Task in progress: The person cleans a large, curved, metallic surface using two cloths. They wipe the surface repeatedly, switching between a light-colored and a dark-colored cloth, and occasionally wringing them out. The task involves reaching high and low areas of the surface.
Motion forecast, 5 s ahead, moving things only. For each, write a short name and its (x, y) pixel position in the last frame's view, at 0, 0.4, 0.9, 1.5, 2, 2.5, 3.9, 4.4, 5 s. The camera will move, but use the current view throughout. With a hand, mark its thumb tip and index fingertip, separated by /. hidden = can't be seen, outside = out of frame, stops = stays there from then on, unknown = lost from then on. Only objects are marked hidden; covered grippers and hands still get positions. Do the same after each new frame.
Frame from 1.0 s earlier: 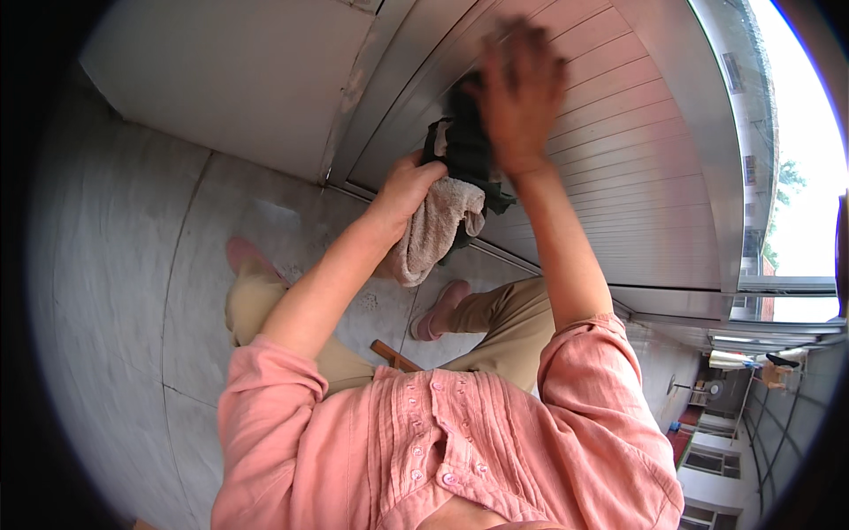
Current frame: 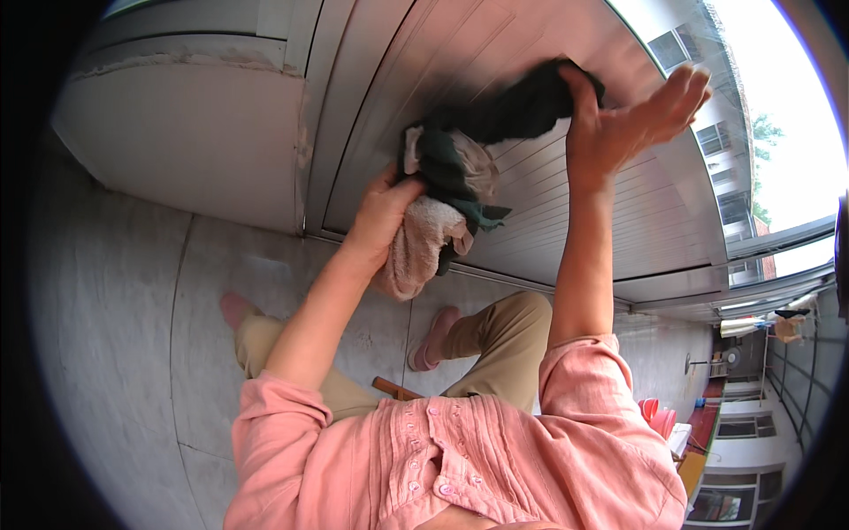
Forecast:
beige terry towel: (422, 244) (394, 226) (395, 228) (404, 223) (382, 223) (390, 218) (411, 248) (406, 247) (380, 225)
dark green and grey rag: (480, 139) (437, 106) (444, 110) (449, 80) (413, 83) (416, 92) (474, 142) (461, 150) (422, 103)
left hand: (421, 176)/(432, 162) (380, 156)/(388, 136) (390, 159)/(404, 141) (395, 145)/(409, 133) (368, 142)/(382, 122) (378, 140)/(394, 122) (419, 177)/(431, 166) (412, 176)/(423, 166) (367, 152)/(377, 142)
right hand: (554, 68)/(682, 66) (519, 18)/outside (516, 17)/outside outside outside outside (502, 150)/(535, 101) (493, 170)/(520, 121) (455, 88)/(480, 35)

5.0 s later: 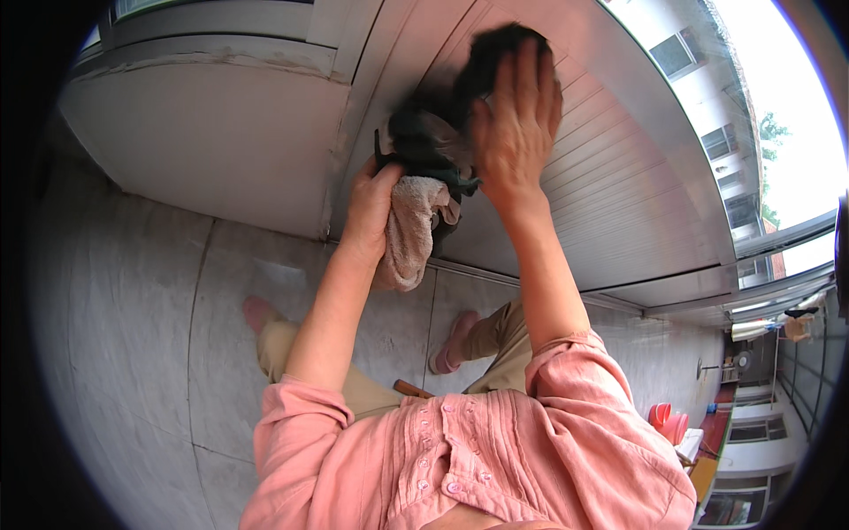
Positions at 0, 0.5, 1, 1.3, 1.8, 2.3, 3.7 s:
beige terry towel: (413, 229) (401, 252) (383, 236) (360, 233) (305, 219) (298, 213) (321, 218)
dark green and grey rag: (454, 117) (420, 173) outside (423, 73) (371, 77) (443, 131) (491, 273)
left hand: (402, 161)/(409, 151) (396, 182)/(405, 167) (375, 161)/(371, 127) (329, 150)/(336, 133) (253, 153)/(263, 149) (233, 160)/(249, 154) (246, 157)/(277, 149)
right hand: (485, 103)/(508, 56) (441, 169)/(429, 137) outside (412, 61)/(384, 42) (356, 66)/(337, 60) (432, 138)/(421, 131) (503, 264)/(498, 239)

